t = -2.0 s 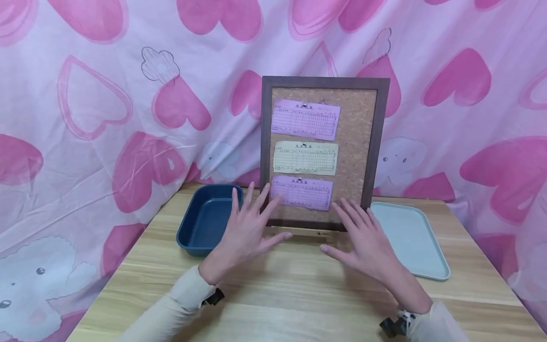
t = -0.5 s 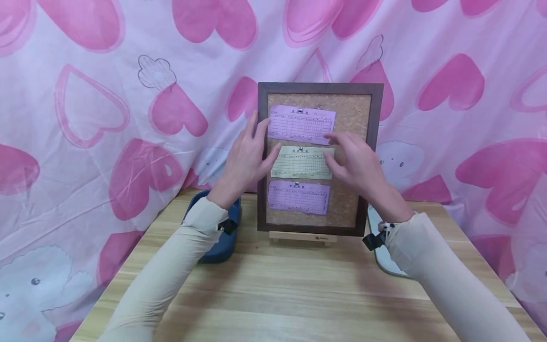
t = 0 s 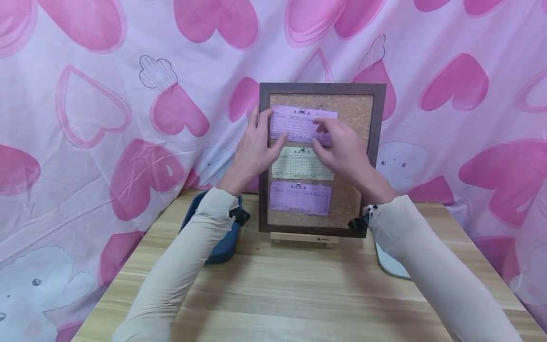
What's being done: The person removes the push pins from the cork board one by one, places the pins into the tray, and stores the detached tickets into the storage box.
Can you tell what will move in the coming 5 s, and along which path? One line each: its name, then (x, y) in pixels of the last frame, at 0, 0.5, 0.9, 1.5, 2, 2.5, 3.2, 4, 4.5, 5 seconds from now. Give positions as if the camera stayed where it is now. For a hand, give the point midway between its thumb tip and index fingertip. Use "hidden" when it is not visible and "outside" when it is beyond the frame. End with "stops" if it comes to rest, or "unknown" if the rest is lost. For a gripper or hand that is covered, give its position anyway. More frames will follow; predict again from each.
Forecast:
purple paper ticket: (303, 125) (303, 125) (294, 126) (293, 124) (293, 124) (293, 125) (300, 123) (282, 122) (272, 134) (250, 150)
small dark push pin: (303, 111) (303, 111) (301, 111) (300, 111) (299, 112) hidden hidden (329, 138) (344, 158) (363, 179)
left hand: (281, 118) (278, 115) (276, 125) (274, 129) (276, 131) (275, 131) (275, 128) (256, 134) (247, 148) (227, 161)
right hand: (314, 129) (306, 118) (305, 115) (304, 110) (303, 113) (305, 114) (314, 117) (335, 139) (349, 159) (370, 182)

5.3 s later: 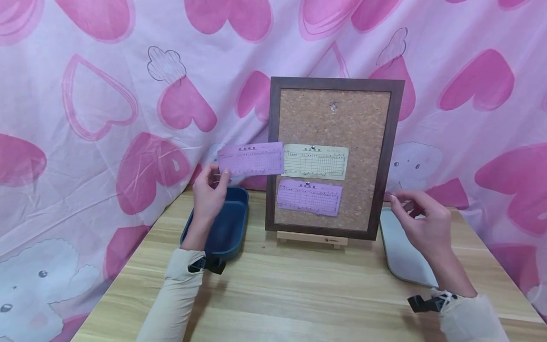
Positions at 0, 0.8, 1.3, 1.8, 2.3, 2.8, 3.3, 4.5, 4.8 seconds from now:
purple paper ticket: (250, 160) (254, 188) (247, 200) (234, 209) (237, 214) (240, 225) (238, 227) stops
small dark push pin: (386, 194) (408, 204) (411, 209) (410, 217) (408, 228) (408, 232) stops
left hand: (226, 169) (213, 177) (210, 184) (201, 188) (209, 192) (220, 201) (220, 205) (219, 203) (220, 195)
right hand: (397, 200) (413, 207) (416, 212) (416, 221) (414, 232) (413, 236) (413, 236) (415, 238) (417, 232)

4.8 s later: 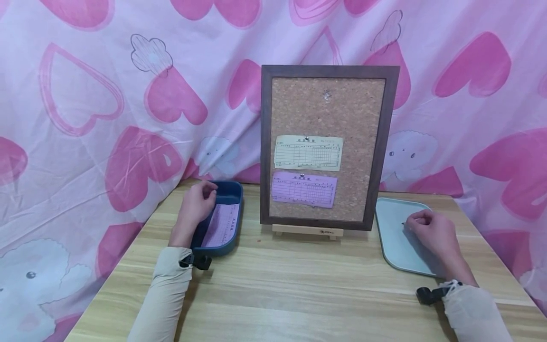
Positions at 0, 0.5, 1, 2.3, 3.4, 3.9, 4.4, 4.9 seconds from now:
left hand: (213, 190) (220, 179) (231, 178) (255, 170) (270, 153) (272, 147) (276, 145) (278, 147)
right hand: (413, 221) (413, 206) (404, 198) (365, 185) (336, 165) (329, 157) (319, 149) (313, 144)

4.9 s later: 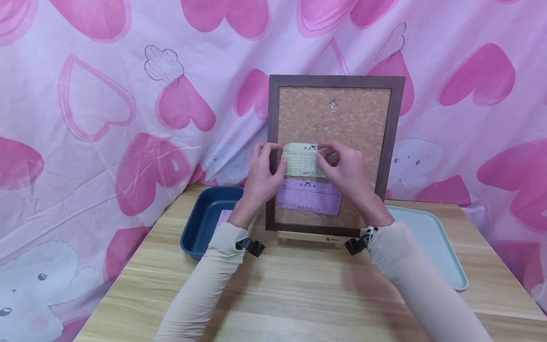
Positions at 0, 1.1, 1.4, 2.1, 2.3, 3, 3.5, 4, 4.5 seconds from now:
small dark push pin: (313, 146) (313, 147) (312, 147) (312, 147) (311, 147) (313, 150) (321, 157) (332, 166) (352, 176)
left hand: (284, 154) (285, 157) (285, 157) (286, 158) (286, 159) (285, 160) (285, 161) (283, 164) (275, 169)
right hand: (319, 151) (317, 149) (316, 147) (315, 148) (314, 149) (315, 152) (323, 159) (336, 168) (356, 178)

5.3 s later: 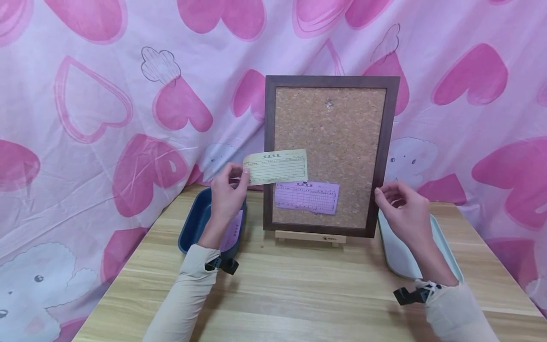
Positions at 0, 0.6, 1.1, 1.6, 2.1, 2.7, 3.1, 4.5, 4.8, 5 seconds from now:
pale yellow paper ticket: (275, 167) (253, 185) (241, 193) (238, 203) (235, 205) (227, 211) (227, 214) (228, 229) stops
small dark push pin: (377, 188) (395, 195) (402, 203) (403, 207) (406, 209) (405, 212) (406, 213) (408, 233) stops
left hand: (246, 170) (230, 170) (224, 168) (227, 176) (223, 175) (217, 179) (215, 187) (225, 204) stops
right hand: (382, 192) (400, 198) (407, 206) (410, 210) (411, 212) (412, 216) (412, 215) (415, 234) stops

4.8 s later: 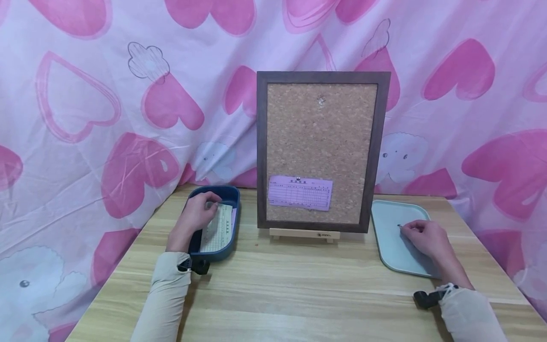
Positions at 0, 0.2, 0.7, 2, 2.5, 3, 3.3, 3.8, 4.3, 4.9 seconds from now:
left hand: (217, 203) (218, 204) (218, 205) (222, 193) (234, 188) (246, 189) (256, 187) (265, 185) (272, 185) (275, 183)
right hand: (408, 231) (407, 231) (407, 231) (406, 212) (393, 205) (374, 203) (363, 204) (341, 198) (323, 196) (308, 187)

